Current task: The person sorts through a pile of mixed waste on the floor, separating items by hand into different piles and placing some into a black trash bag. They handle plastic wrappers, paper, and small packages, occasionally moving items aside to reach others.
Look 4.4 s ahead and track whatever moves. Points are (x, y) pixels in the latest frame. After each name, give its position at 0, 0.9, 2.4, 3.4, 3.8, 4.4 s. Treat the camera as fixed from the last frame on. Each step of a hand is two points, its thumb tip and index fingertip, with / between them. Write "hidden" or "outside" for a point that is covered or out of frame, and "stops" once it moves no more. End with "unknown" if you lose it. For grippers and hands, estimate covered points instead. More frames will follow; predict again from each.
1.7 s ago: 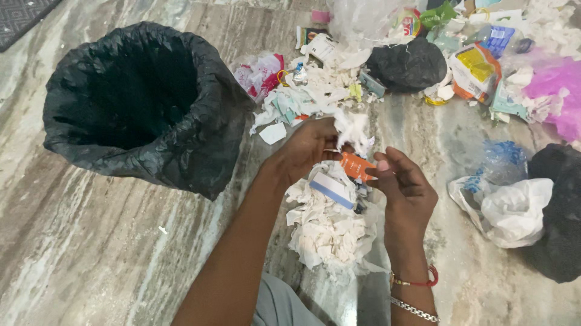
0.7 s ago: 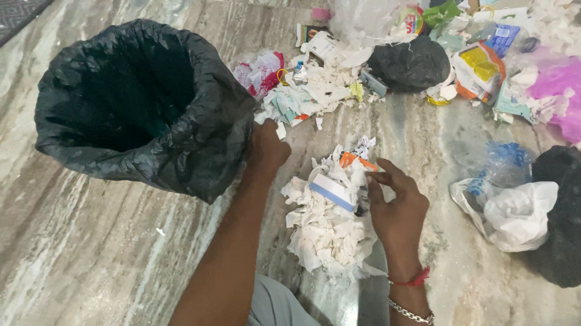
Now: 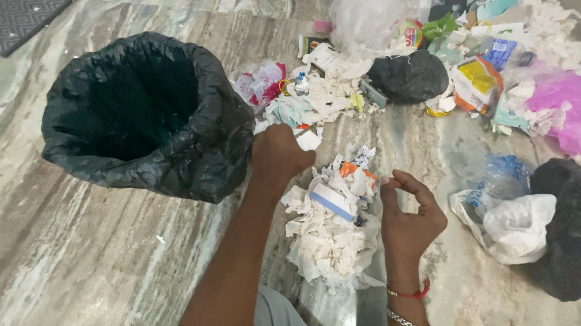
small white paper card: (309, 140) (386, 175) (357, 182) stops
torn white paper scrap: (264, 124) (264, 124) (271, 122) (366, 173) (378, 199) (374, 198)
tiny white paper bits: hidden hidden hidden (264, 138) (276, 142) (271, 143)
left hand: (309, 154)/(292, 143) (344, 173)/(349, 144) (280, 139)/(271, 139) (370, 166)/(362, 185) (282, 144)/(276, 137) (276, 154)/(262, 133)
right hand: (387, 180)/(398, 173) (395, 183)/(400, 170) (381, 182)/(386, 178) (372, 183)/(380, 173) (367, 191)/(372, 181) (349, 190)/(370, 169)

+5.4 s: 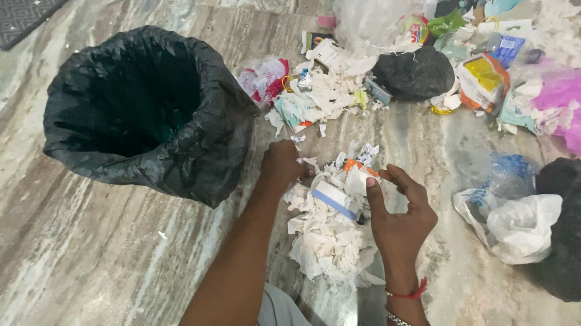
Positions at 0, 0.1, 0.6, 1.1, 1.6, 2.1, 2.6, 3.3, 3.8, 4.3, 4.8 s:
tiny white paper bits: (305, 162) (311, 160) (319, 150) (336, 156) (376, 169) (370, 180) (358, 184) hidden hidden hidden hidden
left hand: (307, 170)/(295, 159) (304, 165)/(298, 159) (313, 167)/(318, 138) (336, 155)/(334, 150) (370, 191)/(374, 180) (306, 148)/(307, 143) (309, 161)/(312, 157) (293, 151)/(298, 131) (309, 151)/(322, 123) (308, 151)/(308, 148) (284, 148)/(286, 142)
right hand: (373, 181)/(392, 166) (371, 181)/(390, 166) (375, 180)/(394, 165) (389, 176)/(402, 163) (395, 174)/(379, 164) (377, 189)/(381, 179) (369, 190)/(370, 177) (370, 184)/(377, 180) (376, 182)/(382, 179) stops

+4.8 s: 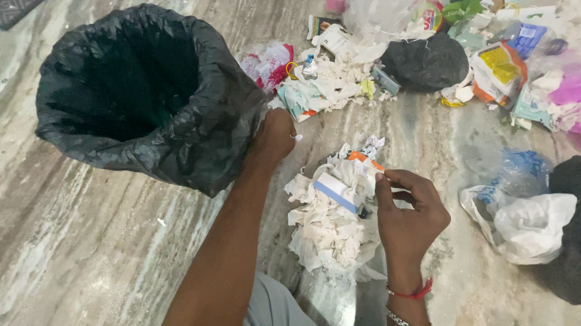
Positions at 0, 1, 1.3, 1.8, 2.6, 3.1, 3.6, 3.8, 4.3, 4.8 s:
bunch of white paper scraps: (277, 104) (282, 117) (287, 122) (301, 138) (306, 146) (347, 133) (373, 183) (367, 171) (358, 195) (354, 180)
left hand: (287, 138)/(289, 133) (270, 136)/(269, 115) (280, 129)/(278, 103) (294, 134)/(278, 104) (304, 141)/(303, 136) (359, 140)/(358, 130) (377, 193)/(373, 156) (356, 159)/(354, 143) (340, 148)/(334, 135) (331, 108)/(322, 98)
right hand: (382, 176)/(390, 172) (379, 176)/(385, 172) (379, 176)/(385, 172) (380, 177)/(385, 173) (379, 176)/(385, 172) (401, 169)/(398, 158) (389, 177)/(378, 173) (373, 177)/(375, 167) (345, 199)/(348, 186) (383, 164)/(380, 147)

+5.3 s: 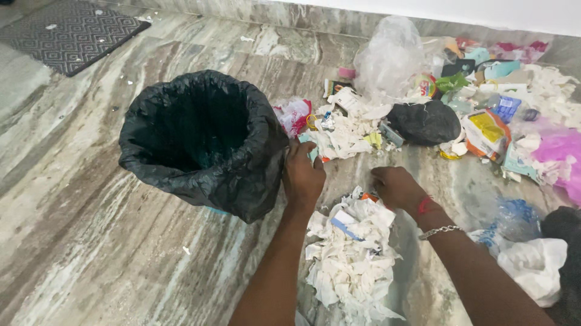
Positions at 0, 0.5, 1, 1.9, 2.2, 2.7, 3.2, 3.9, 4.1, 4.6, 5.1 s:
large crumpled white tissue: (340, 142) (340, 142) (340, 142) (345, 147) (347, 147) (358, 139) (367, 157) (379, 158) (371, 163) (363, 167) (360, 209)
left hand: (319, 160)/(313, 146) (327, 170)/(312, 138) (329, 166)/(312, 153) (325, 166)/(321, 163) (342, 156)/(327, 147) (341, 151)/(334, 151) (349, 147)/(344, 141) (382, 168)/(370, 147) (367, 169)/(369, 141) (364, 173)/(358, 150) (328, 187)/(326, 171)
right hand: (377, 182)/(371, 174) (368, 174)/(366, 172) (369, 177)/(366, 169) (354, 169)/(356, 162) (354, 167)/(362, 162) (368, 142)/(375, 158) (391, 149)/(381, 164) (394, 167)/(392, 152) (390, 176)/(385, 155) (365, 182)/(367, 160) (359, 240)/(347, 217)

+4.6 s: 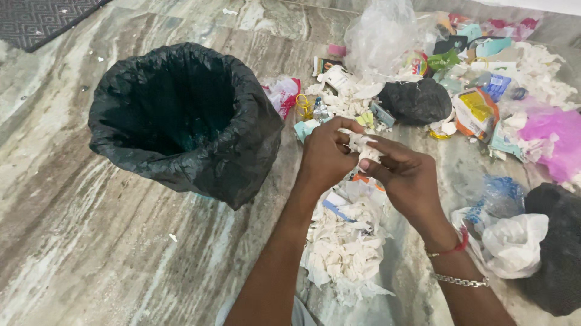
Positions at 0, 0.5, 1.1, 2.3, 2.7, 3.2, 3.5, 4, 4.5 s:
large crumpled white tissue: (363, 148) (359, 191) (352, 192) (357, 197) (357, 197) (357, 197) (357, 197) hidden hidden
white and green paper scrap: hidden (351, 145) (351, 145) (349, 134) (357, 147) (364, 147) (370, 152) (384, 185) (362, 206)
left hand: (362, 154)/(356, 129) (323, 169)/(321, 153) (330, 178)/(324, 161) (325, 167)/(324, 153) (351, 167)/(344, 150) (357, 154)/(347, 130) (371, 145)/(363, 140) (365, 183)/(354, 176) (346, 192)/(337, 192)
right hand: (364, 163)/(366, 140) (355, 223)/(344, 200) (345, 220)/(338, 198) (362, 172)/(356, 151) (364, 168)/(365, 134) (377, 154)/(377, 143) (373, 168)/(372, 157) (395, 188)/(398, 182) (380, 201)/(383, 194)

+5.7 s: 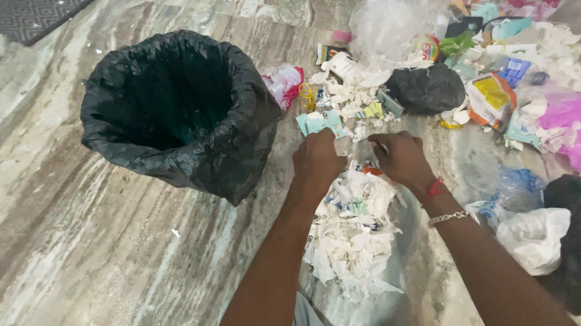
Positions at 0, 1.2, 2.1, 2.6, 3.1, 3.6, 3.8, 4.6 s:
teal and orange flattened carton: (320, 124) (320, 124) (336, 123) (393, 130) (538, 220) (549, 258) (539, 254) (574, 267)
left hand: (347, 161)/(332, 140) (335, 168)/(337, 157) (325, 132)/(325, 132) (366, 125)/(357, 116) (484, 188)/(480, 170) (496, 234)/(485, 234) (488, 236)/(476, 234) (511, 231)/(500, 229)
right hand: (378, 150)/(371, 143) (365, 160)/(354, 126) (346, 138)/(346, 121) (423, 129)/(414, 120) (541, 226)/(544, 203) (533, 275)/(539, 251) (521, 272)/(531, 248) (540, 277)/(534, 254)

